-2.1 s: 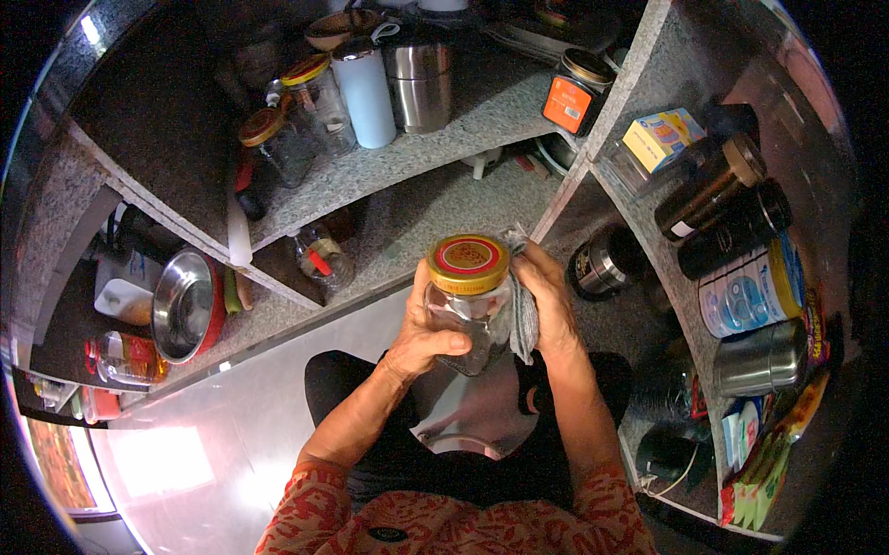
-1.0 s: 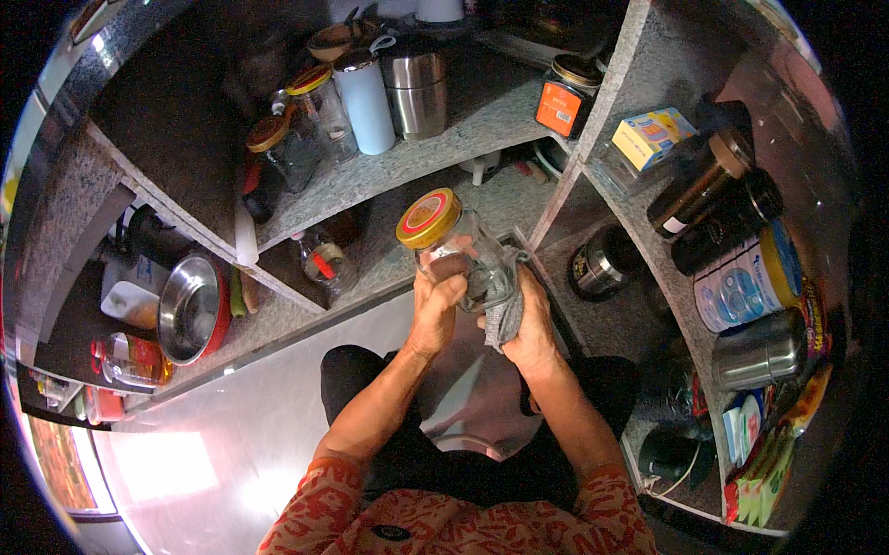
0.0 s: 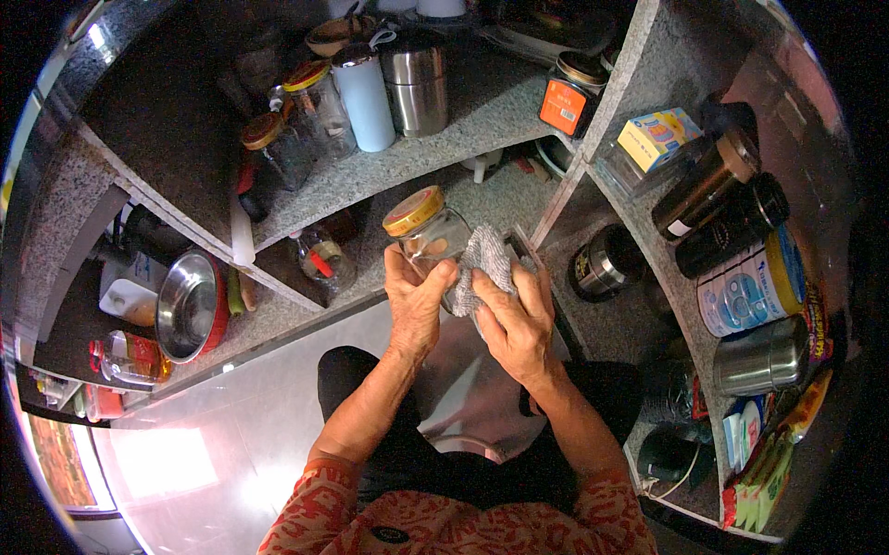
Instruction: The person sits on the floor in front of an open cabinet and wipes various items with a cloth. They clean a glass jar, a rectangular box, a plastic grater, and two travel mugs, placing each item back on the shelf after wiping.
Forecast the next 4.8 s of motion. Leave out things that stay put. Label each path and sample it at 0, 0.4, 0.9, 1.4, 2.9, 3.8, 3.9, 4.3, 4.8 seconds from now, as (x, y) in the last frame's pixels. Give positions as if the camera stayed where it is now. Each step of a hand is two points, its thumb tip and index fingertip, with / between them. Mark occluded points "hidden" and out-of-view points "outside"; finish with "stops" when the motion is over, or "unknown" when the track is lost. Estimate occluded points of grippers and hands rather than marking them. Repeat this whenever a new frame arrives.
small empty glass jar with red and gold lid: (436, 239) (455, 197) (473, 103) (476, 91) stops
square jar with orange label and gold lid: (572, 94) (572, 94) (572, 94) (572, 94) (571, 91) (520, 264) (507, 266) (517, 316) (503, 310)
grey cleaning cloth: (482, 266) (489, 277) (478, 283) (480, 292) (514, 280) (581, 249) (573, 248) (558, 249) (553, 280)
left hand: (450, 262)/(422, 242) (480, 220)/(432, 191) (500, 125)/(447, 111) (500, 125)/(453, 108) (583, 120)/(538, 90) (550, 332)/(498, 243) (537, 333)/(480, 246) (515, 368)/(481, 261) (513, 353)/(487, 263)
right hand: (482, 305)/(479, 276) (495, 311)/(491, 284) (492, 319)/(482, 292) (495, 326)/(483, 300) (521, 321)/(511, 293) (580, 270)/(589, 237) (569, 275)/(575, 242) (570, 271)/(560, 249) (571, 315)/(556, 285)

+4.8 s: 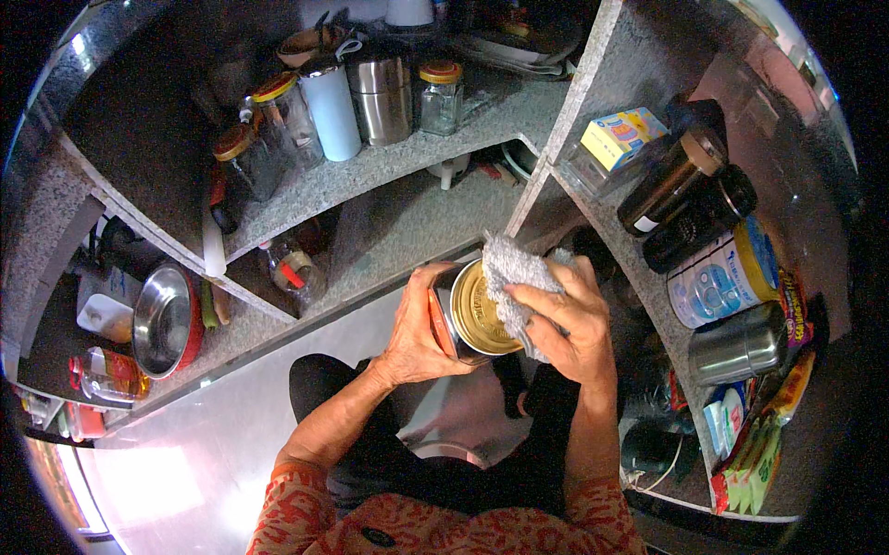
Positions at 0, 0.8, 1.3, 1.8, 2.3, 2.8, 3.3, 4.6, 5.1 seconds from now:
square jar with orange label and gold lid: (469, 312) (467, 315) (453, 324) (477, 319) (456, 280) (475, 298) (442, 281) (470, 294) (469, 328)
grey cleaning cloth: (518, 280) (500, 266) (476, 300) (525, 270) (503, 272) (524, 272) (501, 278) (519, 280) (535, 298)
left hand: (483, 355)/(452, 267) (473, 357)/(455, 272) (468, 352)/(458, 279) (478, 371)/(459, 278) (477, 330)/(443, 248) (466, 347)/(456, 261) (425, 318)/(426, 246) (466, 332)/(439, 252) (424, 370)/(441, 275)
right hand: (539, 314)/(521, 285) (513, 298)/(497, 270) (479, 334)/(473, 308) (539, 275)/(525, 259) (499, 304)/(507, 272) (526, 261)/(515, 243) (503, 287)/(502, 258) (521, 268)/(512, 243) (532, 280)/(501, 259)

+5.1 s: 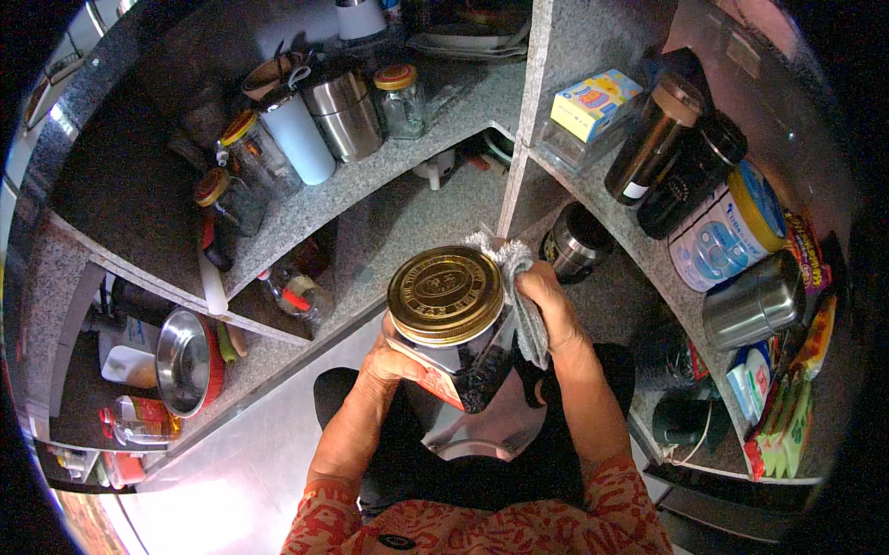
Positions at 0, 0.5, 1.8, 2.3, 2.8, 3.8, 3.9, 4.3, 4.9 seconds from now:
square jar with orange label and gold lid: (453, 330) (418, 298) (420, 266) (394, 262) (428, 295) (416, 284) (414, 278) (401, 264) (415, 270)
grey cleaning cloth: (520, 289) (483, 295) (481, 295) (464, 293) (493, 278) (485, 294) (483, 296) (465, 304) (489, 302)
left hand: (418, 377)/(428, 279) (391, 330)/(389, 257) (405, 296)/(389, 240) (421, 301)/(380, 237) (415, 340)/(415, 267) (400, 318)/(410, 258) (400, 306)/(405, 253) (392, 285)/(388, 239) (396, 301)/(401, 248)
right hand: (512, 271)/(480, 254) (483, 274)/(471, 244) (498, 262)/(479, 247) (464, 288)/(469, 247) (488, 265)/(475, 228) (485, 261)/(472, 253) (481, 260)/(469, 254) (475, 272)/(468, 253) (489, 264)/(465, 248)

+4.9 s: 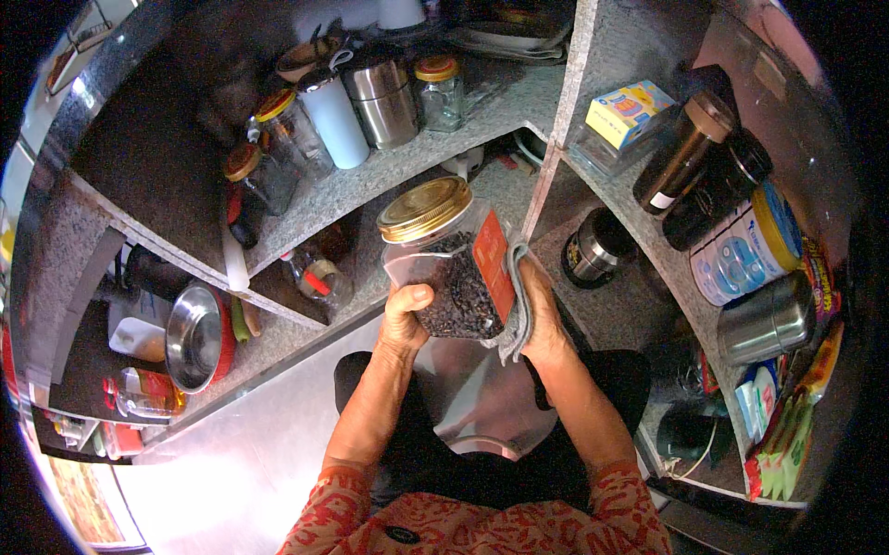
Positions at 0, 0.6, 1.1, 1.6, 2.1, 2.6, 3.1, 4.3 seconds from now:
square jar with orange label and gold lid: (447, 261) (434, 249) (466, 272) (461, 268) (503, 305) (498, 334) (493, 313) (523, 97)
grey cleaning cloth: (517, 298) (499, 281) (525, 268) (506, 271) (553, 265) (540, 269) (550, 297) (570, 304)
left hand: (428, 289)/(433, 238) (450, 278)/(431, 240) (477, 313)/(452, 246) (489, 310)/(451, 237) (503, 368)/(477, 255) (478, 393)/(476, 277) (480, 368)/(473, 267) (548, 118)/(477, 83)
right hand: (520, 261)/(496, 244) (492, 285)/(497, 253) (525, 252)/(517, 226) (508, 293)/(501, 256) (551, 259)/(541, 233) (542, 268)/(518, 252) (537, 252)/(513, 255) (593, 269)/(577, 286)

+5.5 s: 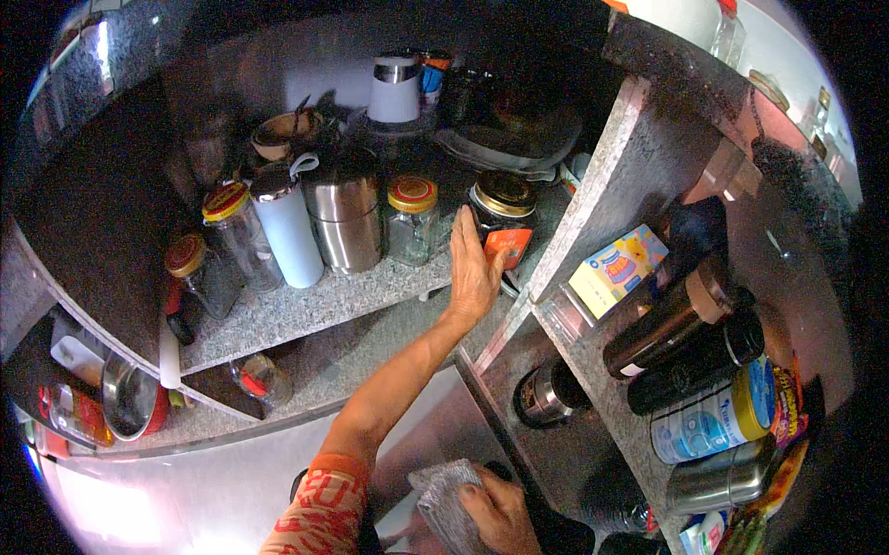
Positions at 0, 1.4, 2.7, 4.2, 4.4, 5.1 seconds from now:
blue and yellow rectangular box: (617, 271) (618, 284) (450, 466) (447, 494) (439, 462) (437, 460)
grey cleaning cloth: (447, 502) (541, 478) (426, 479) (469, 443) (435, 470) (465, 467)
left hand: (504, 250)/(465, 208) (594, 332)/(557, 274) (440, 515)/(435, 452) (424, 473)/(446, 441) (396, 448)/(436, 436) (418, 471)/(443, 433)
right hand: (464, 484)/(468, 490) (567, 462)/(557, 453) (415, 518)/(417, 481) (471, 471)/(465, 442) (432, 504)/(421, 481) (465, 489)/(462, 464)

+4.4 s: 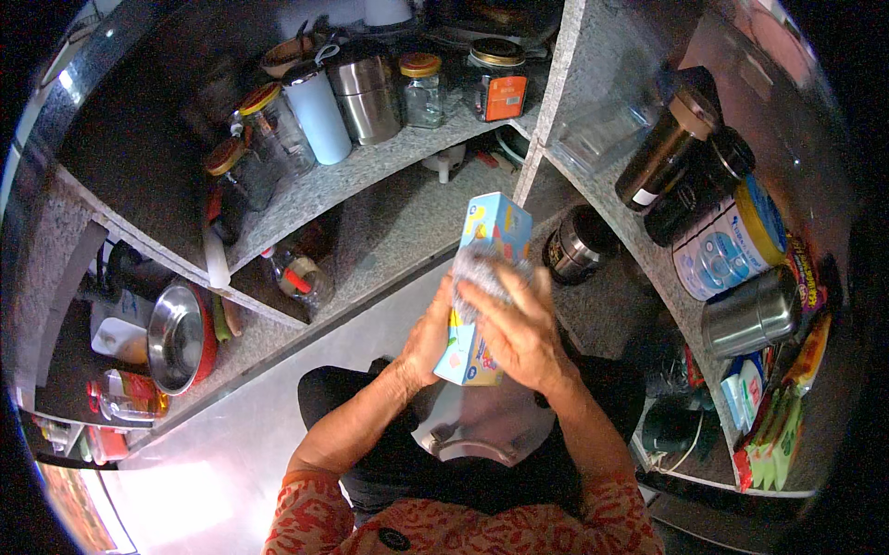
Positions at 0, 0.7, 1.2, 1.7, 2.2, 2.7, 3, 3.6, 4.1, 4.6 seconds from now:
blue and yellow rectangular box: (482, 289) (480, 280) (473, 300) (472, 296) (471, 276) (488, 300) (459, 313) (471, 311) (442, 280) (453, 283)
grey cleaning cloth: (481, 275) (506, 269) (464, 301) (487, 257) (466, 341) (529, 235) (477, 275) (511, 250) (460, 337) (465, 313)
left hand: (441, 277)/(476, 272) (465, 289)/(482, 263) (444, 277)/(480, 277) (441, 263)/(492, 270) (433, 256)/(479, 269) (477, 271)/(506, 271) (444, 268)/(479, 267) (441, 262)/(490, 253) (401, 235)/(467, 239) (445, 234)/(476, 249)
right hand: (483, 317)/(469, 285) (510, 295)/(503, 265) (469, 345)/(458, 308) (489, 300)/(480, 257) (476, 371)/(456, 339) (523, 264)/(528, 226) (468, 324)/(471, 272) (502, 292)/(509, 240) (474, 378)/(449, 340) (478, 349)/(455, 321)

